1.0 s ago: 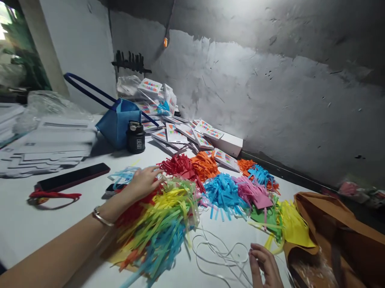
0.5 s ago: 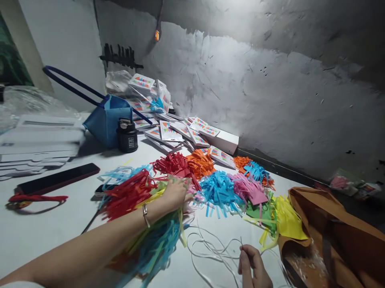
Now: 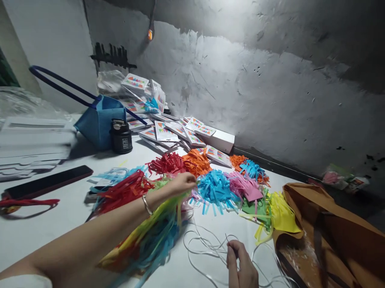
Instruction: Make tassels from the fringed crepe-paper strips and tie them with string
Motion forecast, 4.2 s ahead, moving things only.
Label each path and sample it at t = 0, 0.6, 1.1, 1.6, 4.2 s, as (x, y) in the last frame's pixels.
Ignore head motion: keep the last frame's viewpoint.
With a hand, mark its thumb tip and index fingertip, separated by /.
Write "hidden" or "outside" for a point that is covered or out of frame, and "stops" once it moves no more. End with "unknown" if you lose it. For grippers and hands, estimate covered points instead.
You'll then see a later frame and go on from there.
light green paper tassel: (167, 203) (155, 183) (142, 163) (122, 169) outside
right hand: (230, 247)/(227, 246) (227, 247)/(223, 245) (224, 249)/(220, 247) (221, 250)/(217, 250) unknown

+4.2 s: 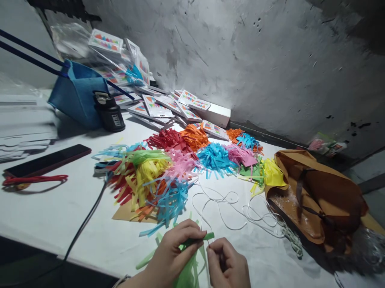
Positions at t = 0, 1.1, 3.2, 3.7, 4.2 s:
light green paper tassel: (187, 266) (183, 262) (164, 268) stops
yellow paper tassel: (152, 171) (152, 171) (156, 184) (166, 235) (159, 253)
white string: hidden (222, 209) hidden (233, 211) (233, 224)
left hand: (201, 240)/(208, 238) (198, 246)/(203, 246) (160, 175)/(150, 184) (170, 224)/(170, 225) (162, 246)/(164, 250)

